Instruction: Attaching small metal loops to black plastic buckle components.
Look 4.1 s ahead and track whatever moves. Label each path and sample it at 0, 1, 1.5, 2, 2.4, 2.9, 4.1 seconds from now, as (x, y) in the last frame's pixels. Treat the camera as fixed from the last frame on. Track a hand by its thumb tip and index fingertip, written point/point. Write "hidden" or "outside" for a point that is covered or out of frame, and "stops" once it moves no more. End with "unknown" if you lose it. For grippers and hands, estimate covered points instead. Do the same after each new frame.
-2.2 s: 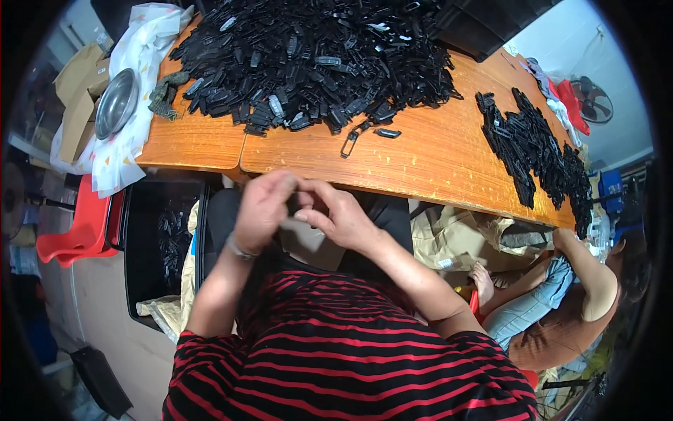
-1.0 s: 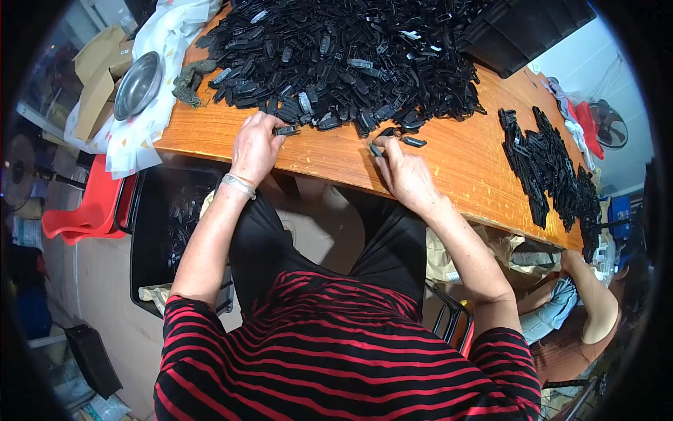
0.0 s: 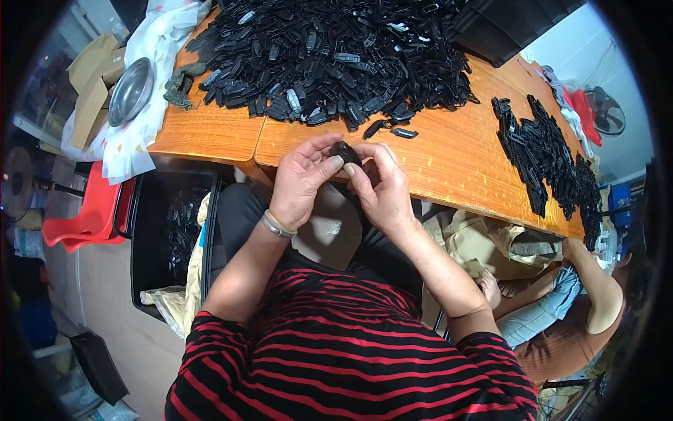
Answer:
black plastic buckle: (339, 152) (336, 176) hidden hidden hidden hidden hidden
small dark metal loop: (351, 156) (342, 180) hidden hidden hidden hidden hidden
black plastic buckle: hidden hidden hidden (323, 130) (327, 138) (335, 140) (339, 188)
small dark metal loop: (374, 128) (374, 128) (374, 128) (371, 139) (367, 145) (359, 148) (344, 191)
left hand: (339, 160)/(340, 142) (335, 168)/(346, 161) (325, 135)/(326, 137) (315, 130)/(310, 121) (326, 146)/(318, 141) (335, 143)/(333, 131) (336, 165)/(348, 176)
right hand: (349, 167)/(353, 152) (337, 186)/(349, 161) (347, 169)/(353, 146) (375, 143)/(377, 132) (367, 156)/(377, 148) (358, 160)/(365, 142) (324, 195)/(339, 165)

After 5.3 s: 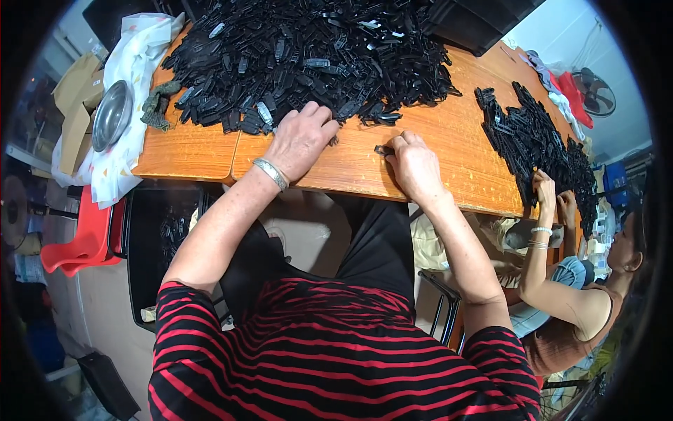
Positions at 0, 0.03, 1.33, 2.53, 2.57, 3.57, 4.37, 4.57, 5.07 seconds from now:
small dark metal loop: (385, 151) (383, 152) (348, 144) hidden hidden hidden hidden hidden hidden
small dark metal loop: hidden hidden (389, 117) (389, 117) (389, 117) (393, 128) (390, 155) (390, 159) (379, 159)
left hand: (326, 132)/(329, 129) (326, 134)/(329, 131) (330, 151)/(332, 136) (313, 144)/(314, 138) (311, 145)/(312, 135) (318, 148)/(321, 139) (326, 162)/(317, 144) (327, 159)/(316, 144) (334, 157)/(323, 157)
right hand: (388, 156)/(392, 146) (387, 157)/(391, 147) (350, 155)/(353, 142) (374, 145)/(377, 132) (383, 135)/(387, 123) (394, 137)/(397, 125) (399, 145)/(402, 142) (397, 151)/(396, 149) (382, 149)/(401, 149)

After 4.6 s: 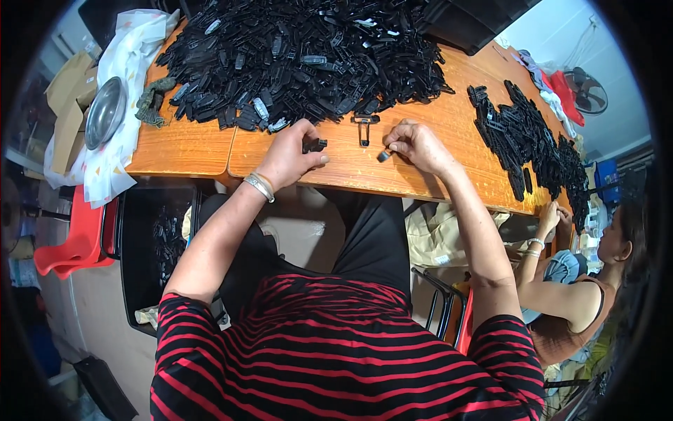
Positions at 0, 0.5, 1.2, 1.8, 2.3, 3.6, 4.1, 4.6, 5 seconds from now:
black plastic buckle: (313, 145) (322, 143) (339, 149) (333, 177) hidden hidden hidden hidden hidden
small dark metal loop: (385, 155) (374, 154) (355, 152) (339, 181) hidden hidden hidden hidden hidden
black plastic buckle: hidden hidden hidden hidden hidden (282, 111) (320, 132) (320, 135) (323, 145)
small dark metal loop: (365, 119) (365, 119) (365, 119) (365, 119) (365, 119) (367, 140) (334, 136) (334, 141) (329, 148)
left hand: (323, 155)/(312, 139) (330, 152)/(319, 153) (339, 156)/(340, 146) (324, 162)/(337, 167) (184, 200)/(176, 205) (298, 108)/(293, 103) (319, 142)/(320, 124) (320, 146)/(317, 125) (328, 158)/(325, 130)
right hand: (391, 147)/(390, 144) (377, 145)/(395, 144) (356, 165)/(359, 151) (327, 187)/(346, 159) (313, 201)/(319, 176) (364, 151)/(375, 141) (332, 146)/(334, 130) (331, 155)/(332, 135) (332, 161)/(333, 141)

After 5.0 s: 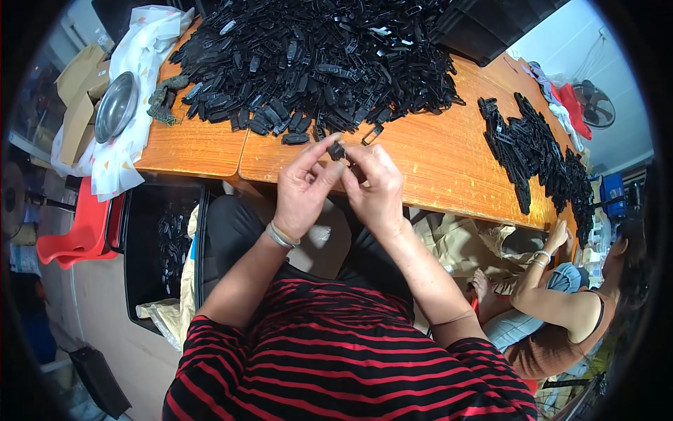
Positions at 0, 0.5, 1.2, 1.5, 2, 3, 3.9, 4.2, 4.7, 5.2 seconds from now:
black plastic buckle: (296, 138) (296, 138) (296, 138) (296, 138) (303, 141) (321, 161) (325, 177) hidden hidden hidden
small dark metal loop: (372, 135) (372, 135) (370, 137) (373, 139) (381, 156) (334, 169) (332, 184) hidden hidden hidden
left hand: (341, 164)/(338, 136) (324, 175)/(336, 180) (152, 224)/(147, 224) (244, 163)/(244, 151) (299, 146)/(301, 132) (325, 171)/(330, 155) (328, 182)/(334, 172) (320, 181)/(330, 197) (208, 172)/(209, 172) (312, 138)/(321, 128)
right hand: (344, 168)/(346, 148) (316, 205)/(326, 175) (381, 140)/(376, 128) (383, 142)/(380, 131) (386, 151)/(390, 149) (339, 181)/(341, 168) (332, 195)/(338, 177) (313, 210)/(325, 178) (392, 140)/(396, 133) (409, 121)/(408, 109)

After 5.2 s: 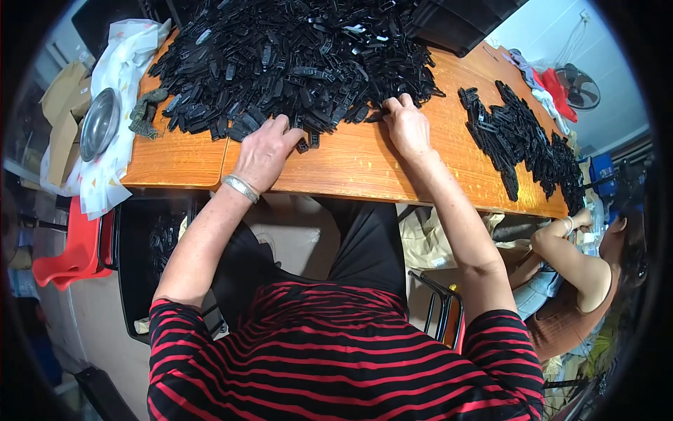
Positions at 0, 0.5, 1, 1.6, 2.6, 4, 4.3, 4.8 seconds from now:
black plastic buckle: (301, 143) (311, 154) (322, 153) (327, 157) hidden hidden hidden hidden
small dark metal loop: (376, 116) (369, 133) (365, 143) (341, 158) hidden hidden hidden hidden
black plastic buckle: hidden hidden hidden hidden hidden (292, 148) (293, 149) (307, 155)
left hand: (291, 142)/(299, 131) (307, 158)/(306, 145) (325, 156)/(324, 143) (327, 165)/(326, 151) (295, 181)/(307, 196) (285, 145)/(279, 143) (293, 156)/(285, 145) (306, 159)/(306, 148)
right hand: (388, 117)/(386, 105) (370, 141)/(378, 131) (361, 150)/(375, 148) (340, 170)/(343, 153) (287, 221)/(299, 187) (374, 125)/(383, 120) (335, 171)/(346, 159) (329, 164)/(333, 147)

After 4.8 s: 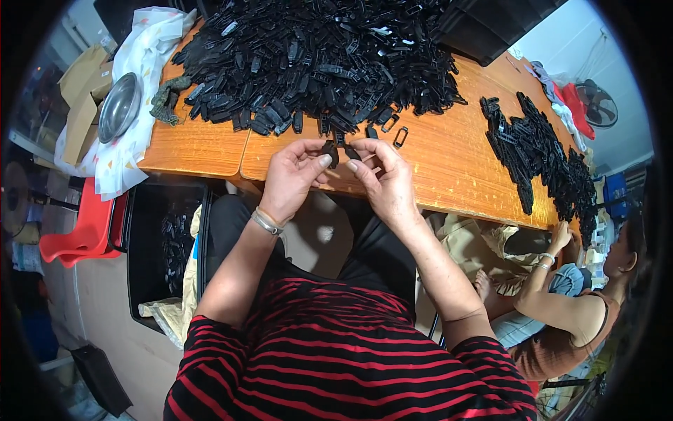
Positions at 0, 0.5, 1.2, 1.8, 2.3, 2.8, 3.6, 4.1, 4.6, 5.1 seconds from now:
black plastic buckle: hidden hidden hidden hidden hidden (343, 134) (356, 142) (353, 156) hidden hidden
small dark metal loop: (401, 137) (401, 137) (401, 137) (400, 136) (409, 140) (395, 143) (373, 147) (363, 158) hidden hidden
left hand: (328, 157)/(328, 146) (337, 165)/(336, 150) (286, 185)/(297, 206) (318, 134)/(327, 120) (330, 127)/(333, 116) (338, 135)/(342, 125) (353, 151)/(353, 133) (358, 165)/(360, 147) (347, 159)/(359, 175) (338, 145)/(350, 137)
right hand: (350, 163)/(355, 147) (344, 171)/(352, 158) (286, 229)/(297, 194) (405, 143)/(397, 131) (401, 148)/(403, 132) (394, 152)/(399, 140) (367, 158)/(372, 140) (362, 174)/(366, 155) (334, 191)/(349, 160) (399, 125)/(397, 118)

